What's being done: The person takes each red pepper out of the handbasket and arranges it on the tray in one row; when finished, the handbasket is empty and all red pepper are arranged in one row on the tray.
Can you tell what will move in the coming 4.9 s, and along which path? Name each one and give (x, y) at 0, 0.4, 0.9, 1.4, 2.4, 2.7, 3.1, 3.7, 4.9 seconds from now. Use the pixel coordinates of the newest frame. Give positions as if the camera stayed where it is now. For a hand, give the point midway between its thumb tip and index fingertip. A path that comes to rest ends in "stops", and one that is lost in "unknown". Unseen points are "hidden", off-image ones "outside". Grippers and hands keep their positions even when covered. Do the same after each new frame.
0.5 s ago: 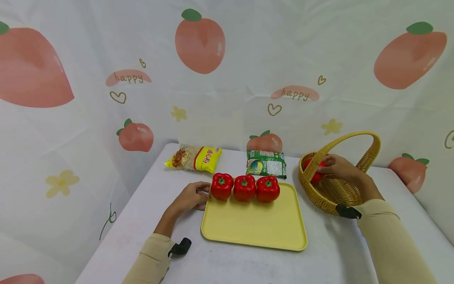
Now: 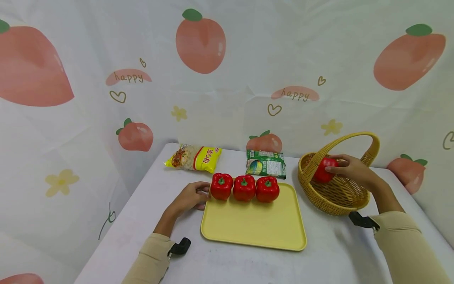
red bell pepper: (325, 170) (333, 173) (338, 179) (326, 180) (299, 180) (297, 181) (295, 183) (292, 186) (290, 189)
right hand: (328, 163) (337, 168) (341, 173) (328, 177) (300, 180) (298, 182) (296, 183) (293, 187) (292, 189)

